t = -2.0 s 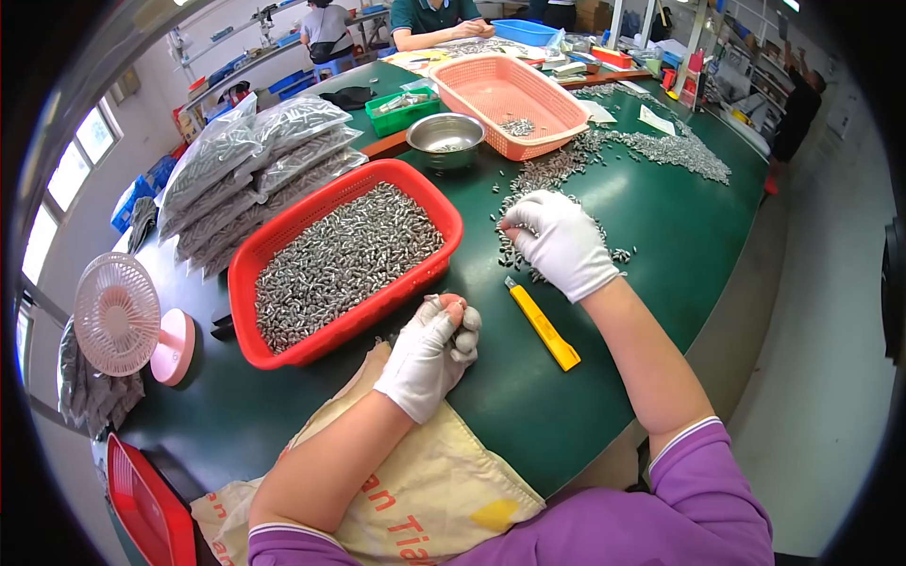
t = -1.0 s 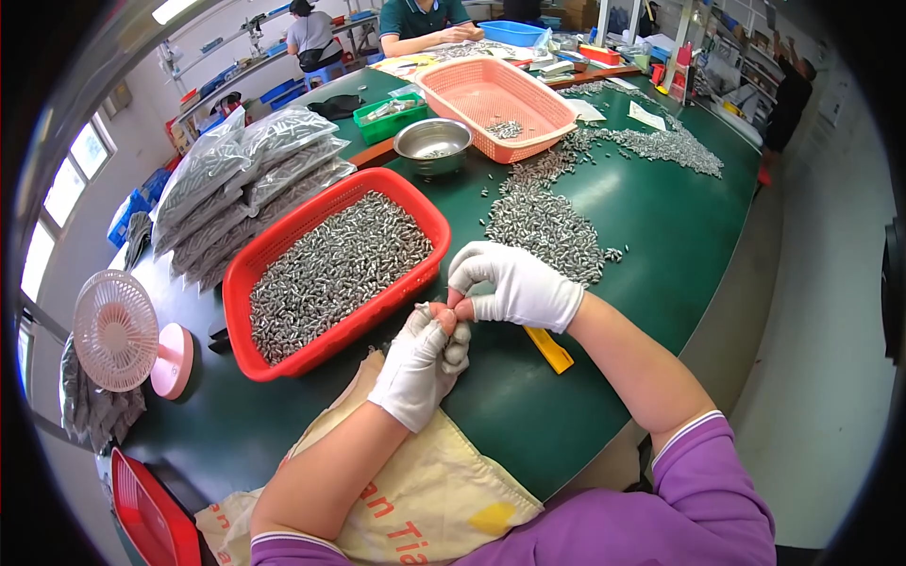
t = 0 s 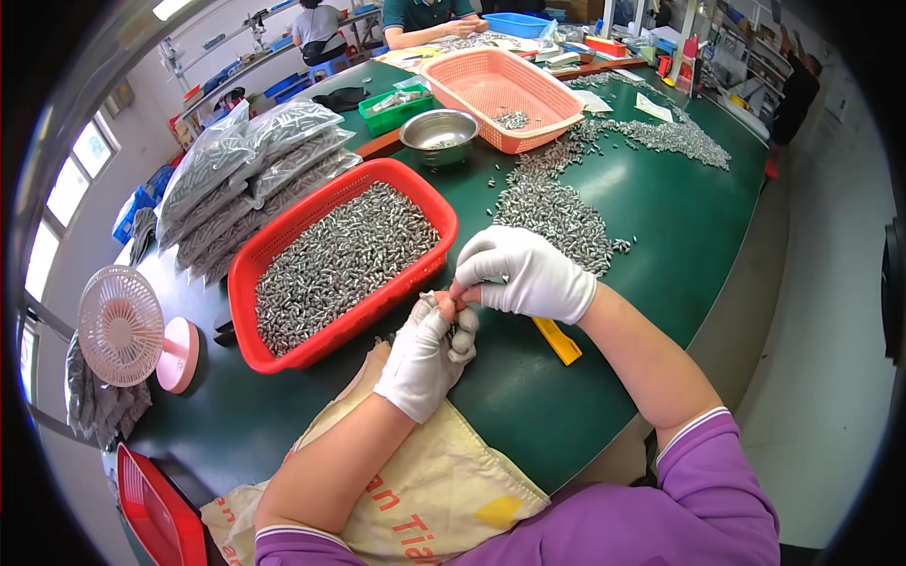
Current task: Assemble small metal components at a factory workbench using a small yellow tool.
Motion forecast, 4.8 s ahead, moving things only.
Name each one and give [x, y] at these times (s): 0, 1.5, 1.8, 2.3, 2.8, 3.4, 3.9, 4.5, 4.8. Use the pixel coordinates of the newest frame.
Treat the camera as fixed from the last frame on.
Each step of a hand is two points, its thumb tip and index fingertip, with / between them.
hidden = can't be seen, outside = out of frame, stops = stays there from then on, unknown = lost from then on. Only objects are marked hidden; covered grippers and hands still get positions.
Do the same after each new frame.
yellow utility knife: [549, 330] [628, 421] [582, 431] [565, 435] [562, 435] [561, 439] [559, 436] [559, 431] [607, 393]
handful of small metal parts: [450, 328] [506, 379] [517, 395] [507, 403] [507, 406] [505, 406] [502, 406] [503, 407] [509, 392]
left hand: [444, 295]/[454, 301] [505, 382]/[502, 373] [514, 401]/[511, 393] [506, 410]/[510, 401] [509, 412]/[509, 404] [512, 413]/[508, 407] [505, 413]/[506, 407] [507, 412]/[504, 407] [516, 394]/[511, 388]
right hand: [470, 302]/[459, 289] [623, 442]/[627, 392] [595, 459]/[586, 409] [582, 464]/[566, 415] [580, 466]/[564, 418] [581, 465]/[564, 419] [580, 465]/[563, 419] [583, 465]/[560, 418] [618, 413]/[610, 356]

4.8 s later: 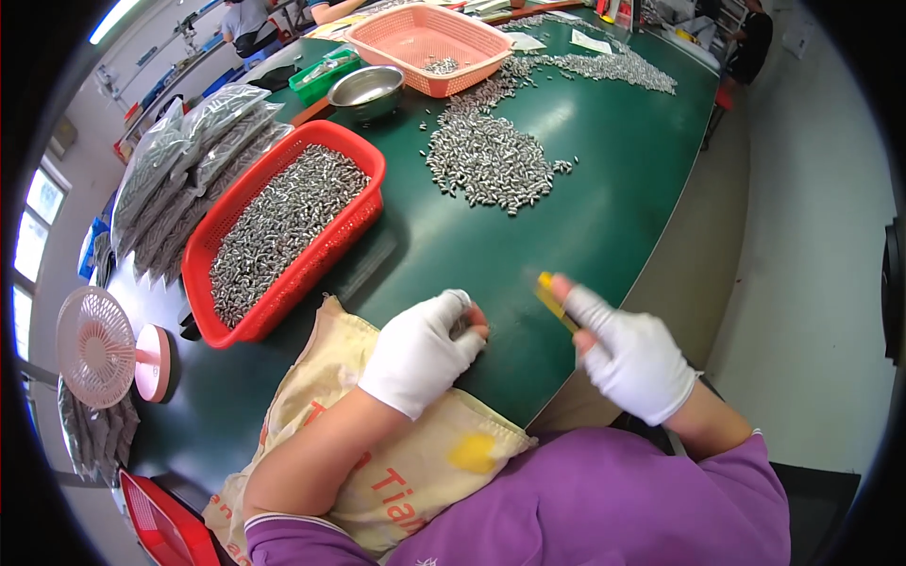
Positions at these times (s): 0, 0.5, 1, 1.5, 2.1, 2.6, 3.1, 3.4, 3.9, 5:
yellow utility knife: [562, 308] [523, 133] [525, 135] [525, 135] [525, 135] [525, 135] [516, 121] [524, 129] [520, 177] [530, 357]
handful of small metal parts: [464, 327] [389, 273] [401, 277] [398, 276] [399, 272] hidden hidden hidden hidden [458, 340]
left hand: [471, 328]/[465, 323] [380, 241]/[394, 259] [398, 250]/[393, 250] [393, 250]/[402, 248] [397, 245]/[402, 250] unknown
right hand: [582, 333]/[559, 270] [533, 137]/[516, 119] [385, 171]/[395, 169] [410, 230]/[412, 220] [413, 234]/[404, 222] [414, 244]/[407, 230] [504, 123]/[513, 109] [517, 134]/[531, 122] [546, 183]/[529, 159] [566, 393]/[532, 342]

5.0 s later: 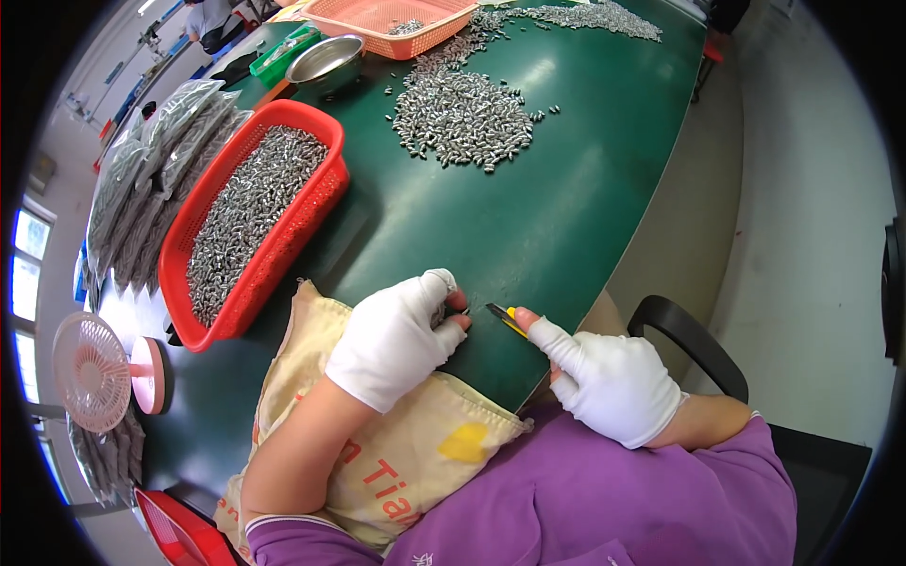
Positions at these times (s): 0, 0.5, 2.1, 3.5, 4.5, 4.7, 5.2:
yellow utility knife: [521, 328] [503, 333] [447, 231] stops
handful of small metal parts: [444, 313] [439, 314] [379, 248] [384, 256] [396, 254] stops
left hand: [445, 327]/[447, 310] [447, 322]/[448, 314] [376, 213]/[377, 222] [366, 224]/[386, 247] [398, 225]/[401, 232] [391, 223]/[400, 230] [389, 222]/[399, 227]
right hand: [565, 363]/[523, 310] [549, 370]/[509, 320] [434, 302]/[433, 285] [458, 165]/[456, 158] [414, 223]/[377, 194] [413, 228]/[400, 210] [435, 153]/[427, 140]

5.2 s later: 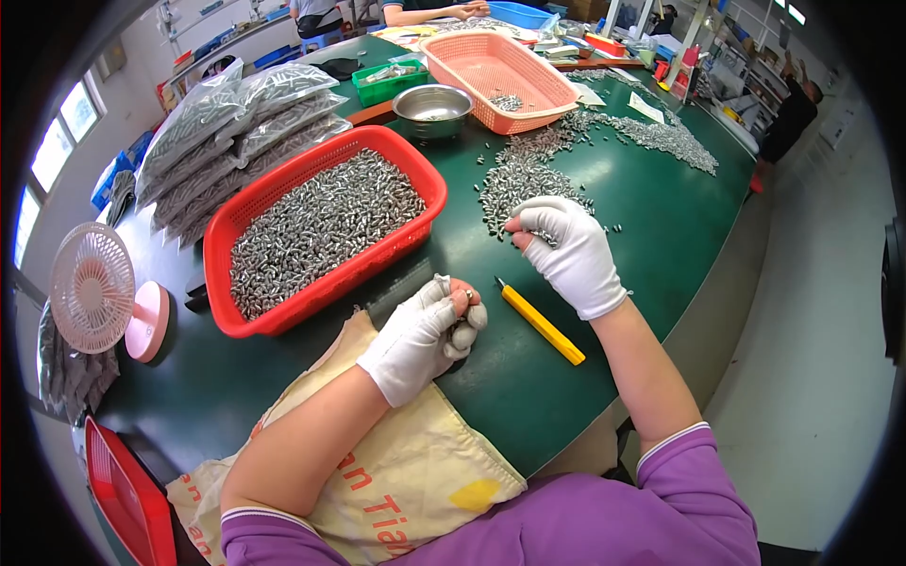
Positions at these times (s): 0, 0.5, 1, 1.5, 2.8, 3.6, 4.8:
yellow utility knife: [541, 323] [553, 328] [594, 423] [559, 417] [543, 305] [497, 300] [497, 300]
handful of small metal parts: [460, 320] [478, 318] [506, 379] [508, 392] [440, 322] [442, 311] [458, 310]
left hand: [464, 290]/[469, 296] [488, 319]/[481, 316] [501, 388]/[499, 378] [504, 400]/[504, 389] [455, 289]/[455, 311] [449, 279]/[453, 289] [462, 283]/[462, 289]
right hand: [516, 241]/[515, 228] [555, 342]/[562, 317] [594, 439]/[594, 401] [571, 446]/[560, 399] [562, 339]/[548, 297] [507, 241]/[509, 236] [477, 291]/[474, 275]

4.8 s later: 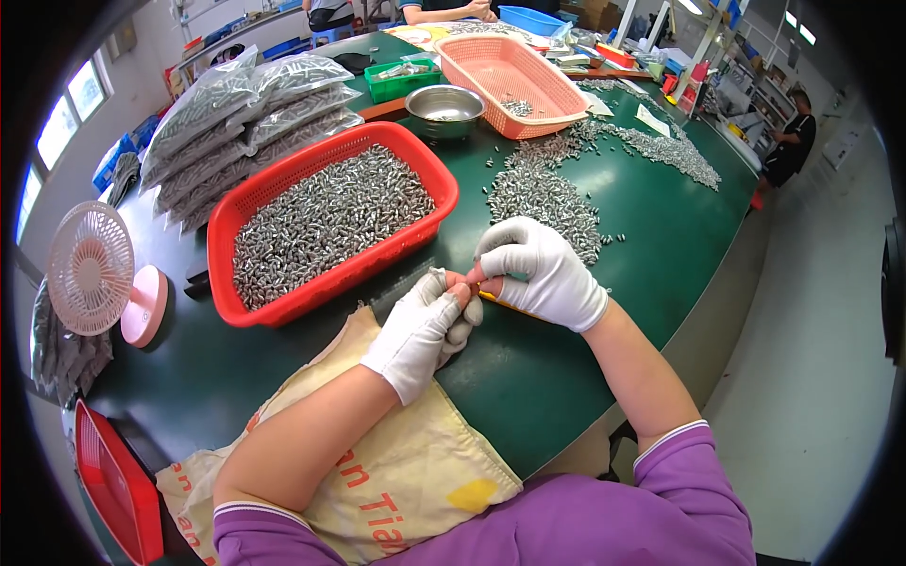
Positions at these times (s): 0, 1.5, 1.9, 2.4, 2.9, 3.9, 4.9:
yellow utility knife: [498, 300] [617, 414] [608, 425] [551, 423] [552, 421] [557, 415] [482, 302]
handful of small metal parts: [463, 308] [505, 382] [505, 391] [505, 401] [510, 400] [503, 399] [432, 317]
left hand: [468, 282]/[467, 288] [505, 390]/[503, 378] [506, 397]/[506, 388] [506, 408]/[503, 398] [503, 407]/[501, 400] [504, 403]/[500, 395] [437, 278]/[437, 298]
right hand: [483, 291]/[481, 274] [608, 428]/[615, 376] [602, 439]/[609, 385] [564, 451]/[552, 405] [569, 449]/[550, 400] [570, 437]/[551, 388] [501, 230]/[502, 228]

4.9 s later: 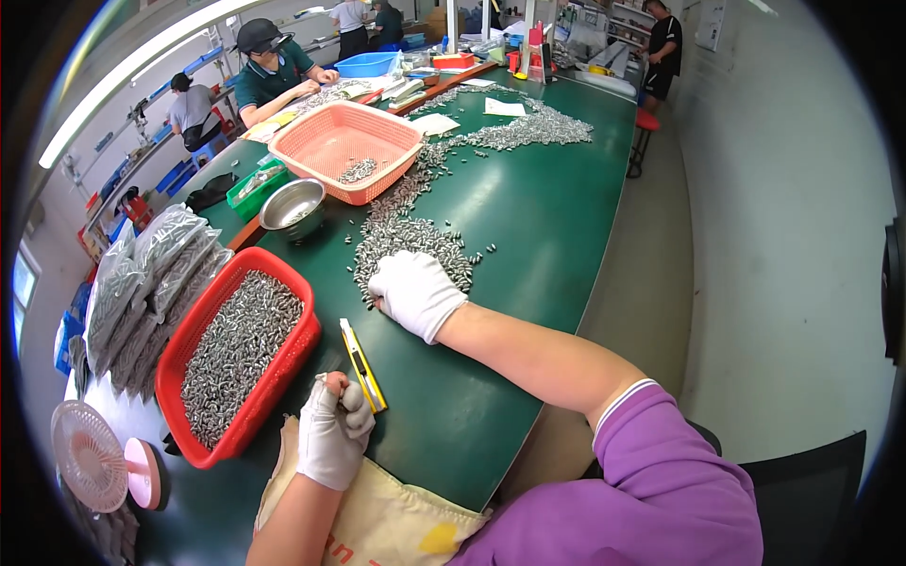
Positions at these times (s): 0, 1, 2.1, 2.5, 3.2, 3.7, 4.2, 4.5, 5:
yellow utility knife: [362, 366] [362, 366] [362, 366] [362, 366] [370, 362] [418, 368] [550, 401] [532, 415] [490, 441]
handful of small metal parts: [341, 405] [348, 403] [352, 400] [358, 399] [355, 401] [367, 392] [434, 442] [437, 440] [435, 433]
left hand: [328, 372]/[340, 385] [340, 376]/[344, 382] [346, 375]/[354, 372] [353, 377]/[358, 374] [351, 372]/[355, 375] [386, 386]/[383, 385] [433, 445]/[431, 435] [432, 442]/[430, 433] [429, 443]/[429, 428]
right hand: [380, 294]/[382, 291] [353, 377]/[349, 362] [368, 371]/[360, 359] [368, 376]/[354, 366] [377, 381]/[374, 366] [446, 382]/[435, 361] [554, 424]/[560, 400] [535, 438]/[542, 413] [536, 466]/[498, 431]

